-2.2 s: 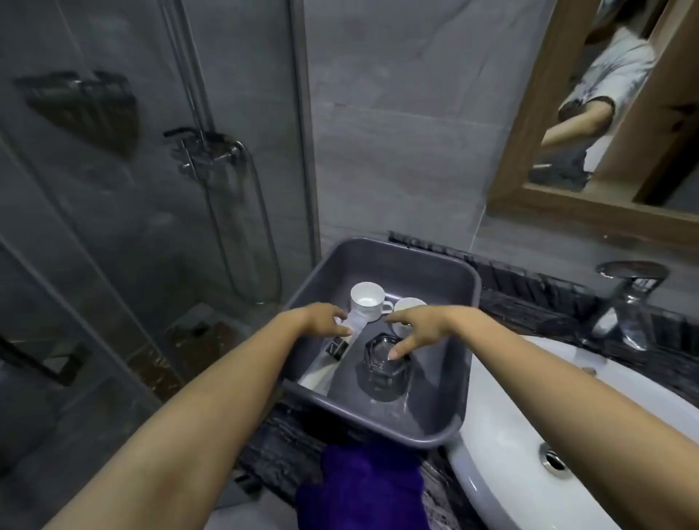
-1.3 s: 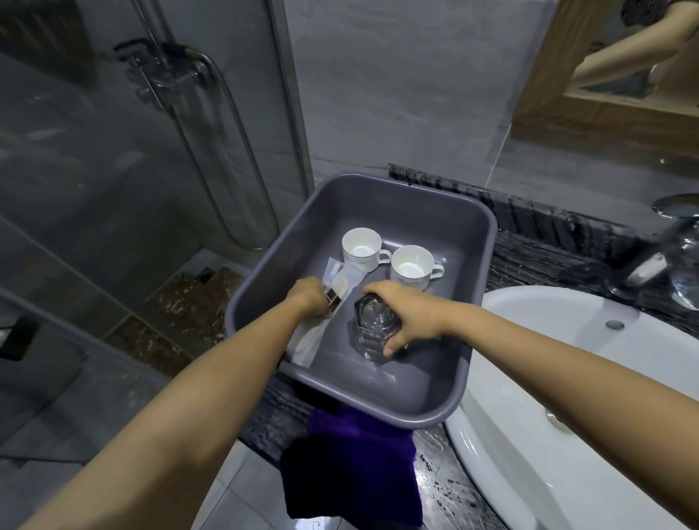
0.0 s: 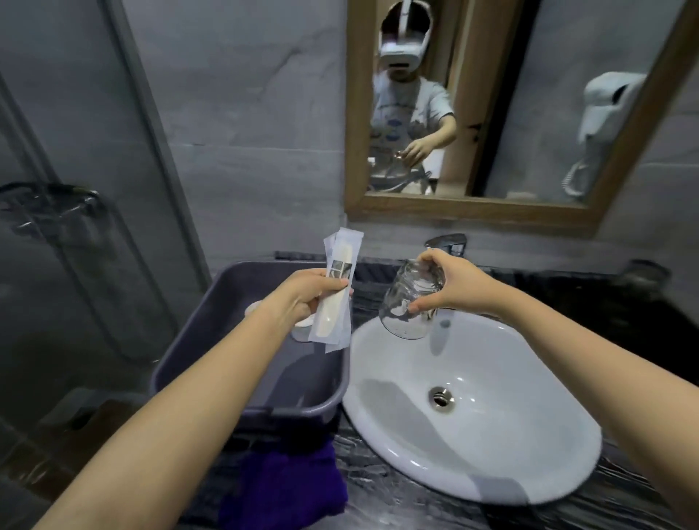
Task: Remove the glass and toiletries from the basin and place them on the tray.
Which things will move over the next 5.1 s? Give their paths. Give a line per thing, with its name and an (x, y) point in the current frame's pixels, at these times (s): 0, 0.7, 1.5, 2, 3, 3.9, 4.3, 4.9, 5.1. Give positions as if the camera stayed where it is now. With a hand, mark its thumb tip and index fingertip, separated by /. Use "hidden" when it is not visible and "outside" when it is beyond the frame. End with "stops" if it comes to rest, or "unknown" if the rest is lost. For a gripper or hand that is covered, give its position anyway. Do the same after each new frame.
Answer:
clear faceted glass: (411, 298) (606, 283) (586, 276) (583, 273) (593, 272) stops
wrapped white comb: (336, 286) (532, 278) (536, 285) (535, 285) (578, 276) (648, 299) (668, 335) (633, 330) (625, 325)
wrapped toothbrush: (336, 293) (524, 285) (531, 294) (526, 294) (568, 283) (588, 305) (637, 342) (604, 332) (596, 329)
left hand: (347, 286)/(349, 282) (536, 281)/(533, 278) (539, 288)/(536, 285) (540, 286)/(533, 284) (570, 272)/(577, 270) (590, 291)/(596, 292) (662, 339)/(660, 336) (626, 332)/(623, 327) (618, 328)/(614, 322)
right hand: (406, 309)/(414, 267) (602, 280)/(614, 251) (574, 274)/(601, 253) (571, 276)/(599, 255) (576, 268)/(576, 279) (647, 292)/(645, 293) (667, 330)/(671, 331) (650, 376)/(657, 372) (631, 368)/(645, 373)

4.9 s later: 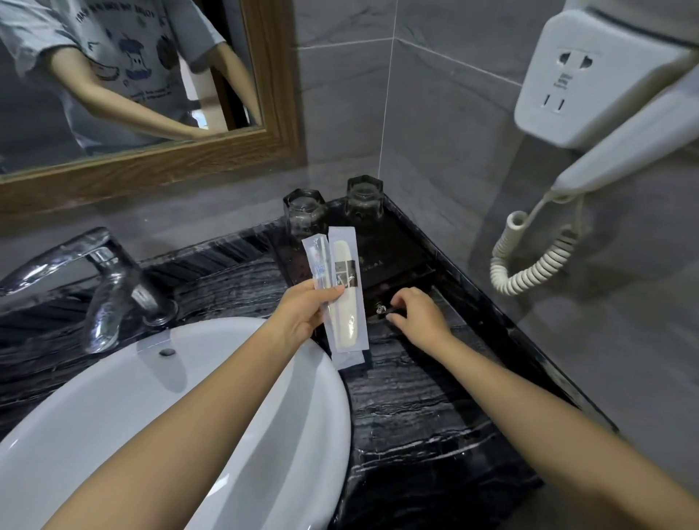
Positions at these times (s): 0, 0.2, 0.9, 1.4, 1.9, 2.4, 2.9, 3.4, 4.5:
wrapped white comb: (346, 288) (338, 286) (334, 285) (342, 289) (375, 306) (386, 303) (405, 324) (386, 329) hidden
wrapped toothbrush: (327, 297) (317, 297) (316, 300) (324, 303) (356, 319) (362, 323) (318, 302) (306, 304) (372, 297)
dark tray drawer with knob: (378, 303) (377, 299) (392, 314) (404, 332) stops
left hand: (344, 290)/(344, 280) (336, 287)/(335, 278) (331, 287)/(329, 279) (341, 292)/(338, 283) (375, 310)/(374, 301) (362, 312)/(367, 307) (316, 293)/(319, 287) (303, 294)/(304, 288) (369, 285)/(373, 284)
right hand: (387, 314)/(393, 303) (373, 310)/(385, 308) (402, 332)/(408, 334) (422, 365)/(430, 367) (413, 327)/(420, 334) (399, 322)/(397, 320) (416, 329)/(418, 326) (403, 336)/(401, 333) (376, 311)/(387, 324)

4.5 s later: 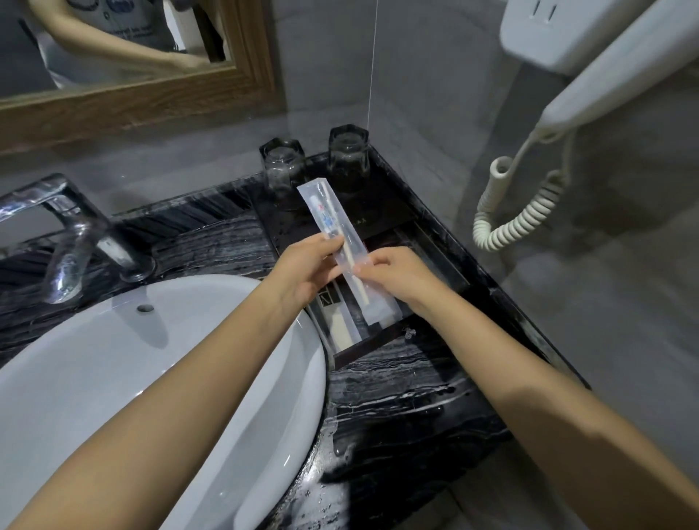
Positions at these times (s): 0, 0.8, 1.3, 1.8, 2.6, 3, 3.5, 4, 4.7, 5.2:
wrapped toothbrush: (348, 252) (344, 251) (356, 265) (373, 278) (414, 275) (403, 272) (404, 270) (403, 263) stops
left hand: (345, 240)/(348, 238) (313, 231)/(321, 236) (316, 220)/(321, 220) (325, 223)/(335, 229) (349, 253)/(338, 221) (352, 269)/(339, 229) (350, 271)/(339, 230) (335, 262)/(330, 231) stops
right hand: (352, 267)/(364, 281) (374, 271)/(381, 259) (361, 262)/(358, 265) (375, 278)/(370, 279) (410, 273)/(412, 269) (407, 269)/(404, 270) (421, 273)/(417, 262) (369, 289)/(387, 287) (388, 287)/(383, 288) (387, 287)/(379, 287)

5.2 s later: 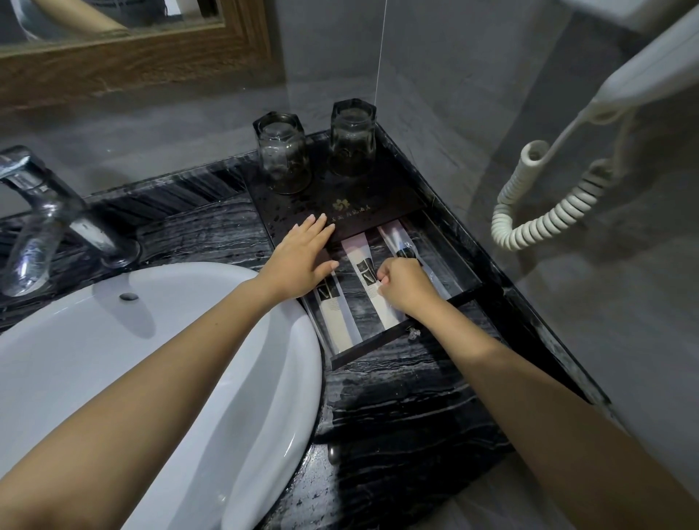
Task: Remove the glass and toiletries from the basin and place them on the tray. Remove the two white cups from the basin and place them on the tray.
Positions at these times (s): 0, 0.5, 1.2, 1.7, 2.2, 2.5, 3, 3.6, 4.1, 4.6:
dark tray drawer with knob: (392, 285) (392, 285) (387, 280) (367, 246) (360, 244) stops
left hand: (336, 259)/(331, 219) (335, 259)/(330, 219) (330, 258)/(324, 221) (336, 262)/(323, 221) (338, 270)/(323, 222) (311, 280)/(295, 234) (102, 368)/(121, 358) outside outside outside
right hand: (391, 282)/(382, 281) (405, 279)/(396, 270) (404, 314)/(414, 310) (367, 259)/(378, 253) (358, 254)/(366, 243) (349, 271)/(372, 243) (172, 356)/(200, 324) outside outside outside

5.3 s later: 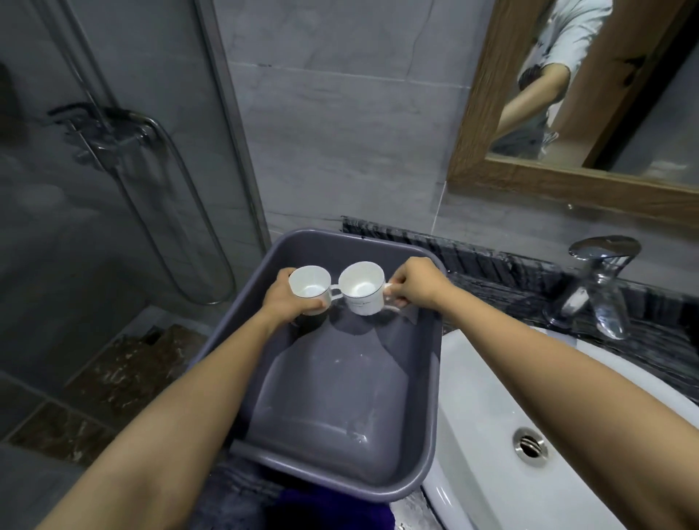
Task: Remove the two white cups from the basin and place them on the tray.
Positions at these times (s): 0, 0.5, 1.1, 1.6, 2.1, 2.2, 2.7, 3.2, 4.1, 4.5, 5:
white cup with handle: (310, 288) (387, 237) (659, 293) outside outside outside outside outside outside outside outside
white cup with handle: (363, 287) (477, 245) outside outside outside outside stops
left hand: (327, 303)/(301, 273) (407, 257)/(381, 220) outside/(665, 274) outside outside outside outside outside outside outside outside
right hand: (389, 293)/(393, 298) (515, 255)/(509, 257) outside outside outside outside outside outside outside outside outside

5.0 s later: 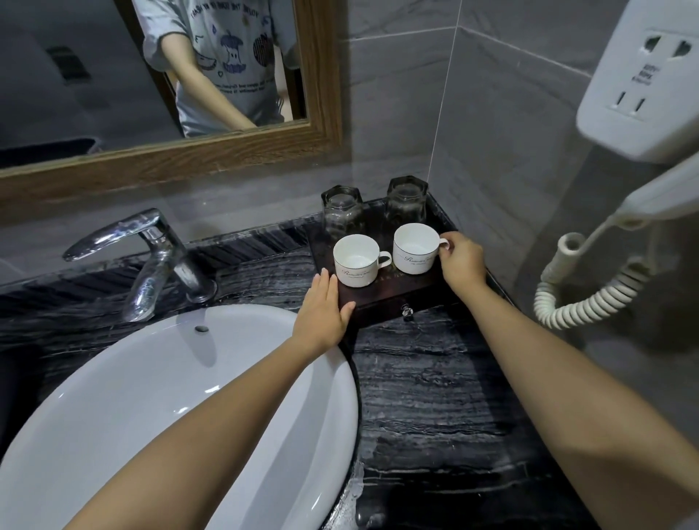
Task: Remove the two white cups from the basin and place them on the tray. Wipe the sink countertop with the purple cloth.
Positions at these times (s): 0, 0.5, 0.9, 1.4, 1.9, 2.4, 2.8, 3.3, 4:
purple cloth: hidden hidden hidden outside outside outside outside outside (467, 485)
left hand: (350, 300)/(329, 272) (318, 329)/(303, 296) (209, 453)/(220, 405) outside outside outside outside outside (428, 457)/(430, 429)
right hand: (446, 245)/(440, 240) (416, 305)/(438, 283) (282, 445)/(319, 401) outside outside outside outside outside (504, 467)/(492, 432)

